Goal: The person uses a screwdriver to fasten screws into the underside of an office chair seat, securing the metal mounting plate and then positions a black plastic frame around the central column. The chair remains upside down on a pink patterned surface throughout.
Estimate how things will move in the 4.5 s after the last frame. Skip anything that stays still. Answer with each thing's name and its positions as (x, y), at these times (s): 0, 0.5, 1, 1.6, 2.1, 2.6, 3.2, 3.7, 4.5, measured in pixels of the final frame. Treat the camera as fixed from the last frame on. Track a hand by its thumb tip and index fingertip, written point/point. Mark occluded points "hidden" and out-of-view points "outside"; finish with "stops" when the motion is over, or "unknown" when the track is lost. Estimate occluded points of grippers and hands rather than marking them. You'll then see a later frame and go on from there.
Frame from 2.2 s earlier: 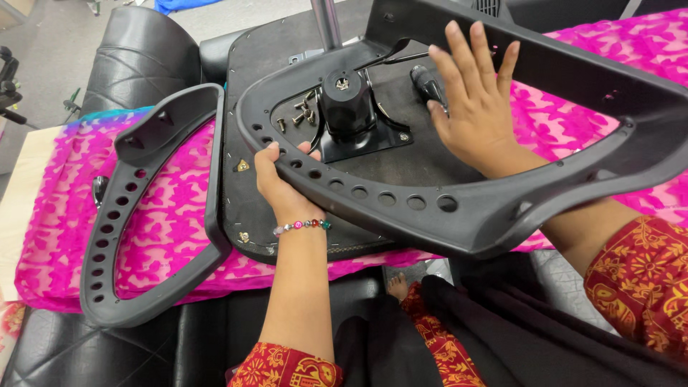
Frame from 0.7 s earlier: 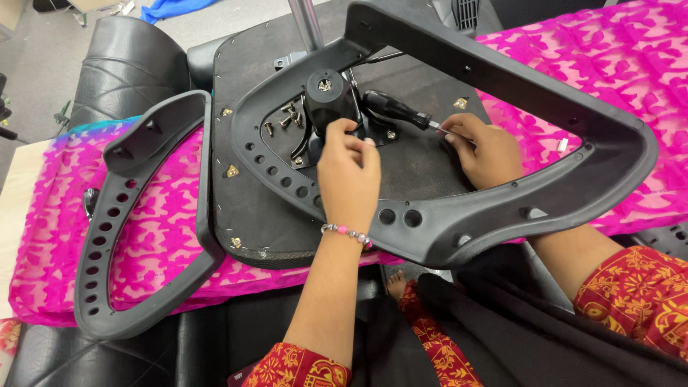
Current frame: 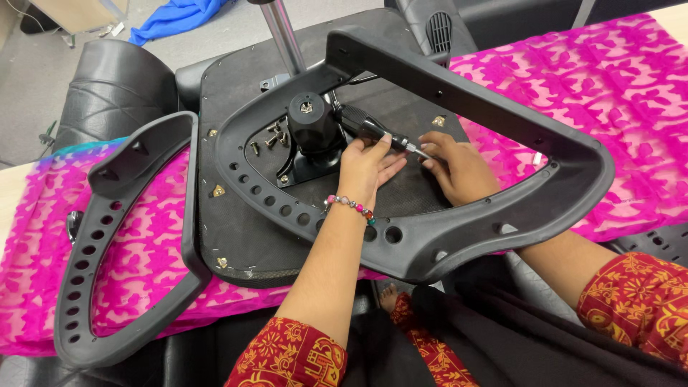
black plastic armrest frame: (419, 231) (418, 230) (419, 233) (414, 233) (414, 233) (414, 233) (414, 233) (403, 233) (393, 223)
black-handled screwdriver: (389, 140) (387, 134) (384, 131) (394, 129) (394, 126) (398, 99) (374, 107) (327, 85) (318, 76)
left hand: (386, 134)/(387, 135) (384, 131)/(386, 132) (386, 131)/(385, 130) (387, 129)/(383, 127) (389, 127)/(382, 119) (398, 116)/(392, 111) (275, 116)/(288, 127) (233, 107)/(268, 106) (202, 111)/(243, 113)
right hand: (427, 164)/(425, 137) (499, 209)/(491, 165) (501, 229)/(497, 220) (511, 264)/(506, 259) (464, 149)/(453, 131) (398, 139)/(403, 116) (377, 127)/(382, 130) (335, 106)/(336, 108) (333, 107)/(334, 90)

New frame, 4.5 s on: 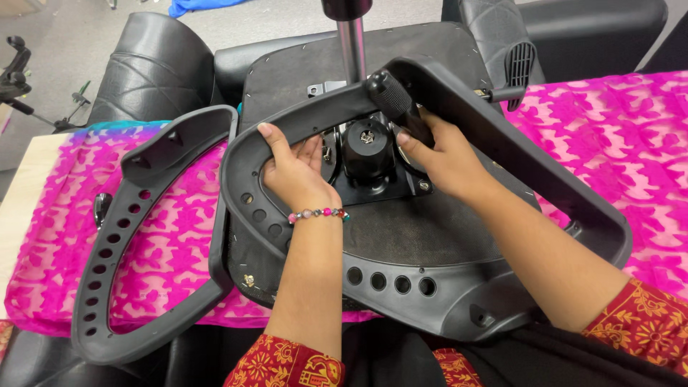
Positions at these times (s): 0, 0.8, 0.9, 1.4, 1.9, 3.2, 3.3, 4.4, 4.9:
black plastic armrest frame: (451, 284) (450, 276) (450, 277) (451, 276) (453, 278) (448, 236) (454, 231) (461, 244) (461, 247)
black-handled screwdriver: (409, 118) (409, 144) (411, 144) (417, 138) (434, 132) (429, 109) (429, 103) (429, 115) (430, 123)
left hand: (262, 126)/(300, 128) (222, 173)/(257, 157) (223, 177)/(258, 160) (260, 159)/(282, 162) (315, 136)/(324, 140) (264, 151)/(282, 151) (266, 157)/(286, 155) (300, 156)/(319, 158) (299, 161)/(318, 161)
right hand: (400, 139)/(402, 117) (395, 160)/(395, 155) (398, 159)/(400, 160) (403, 158)/(398, 155) (423, 153)/(416, 152) (417, 119)/(411, 120) (418, 112)/(413, 119) (421, 127)/(427, 125) (421, 135)/(430, 119)

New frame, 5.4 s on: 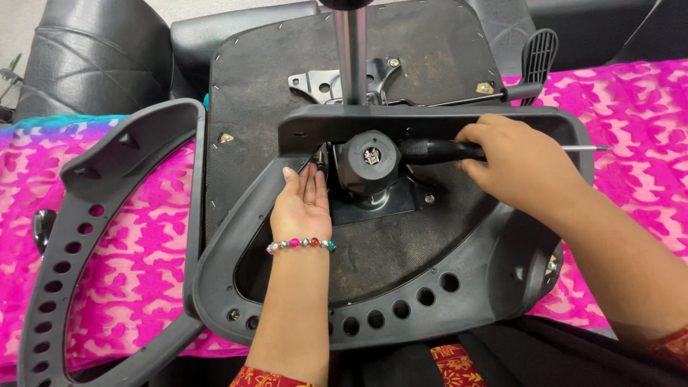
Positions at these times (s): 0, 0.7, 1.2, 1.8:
black-handled screwdriver: (464, 152) (439, 154) (433, 147) (407, 138)
left hand: (282, 170)/(303, 167) (283, 151)/(306, 148) (284, 151)/(306, 146) (281, 146)/(303, 143)
right hand: (462, 166)/(462, 146) (455, 171)/(453, 153) (434, 169)/(422, 141) (423, 157)/(411, 142)

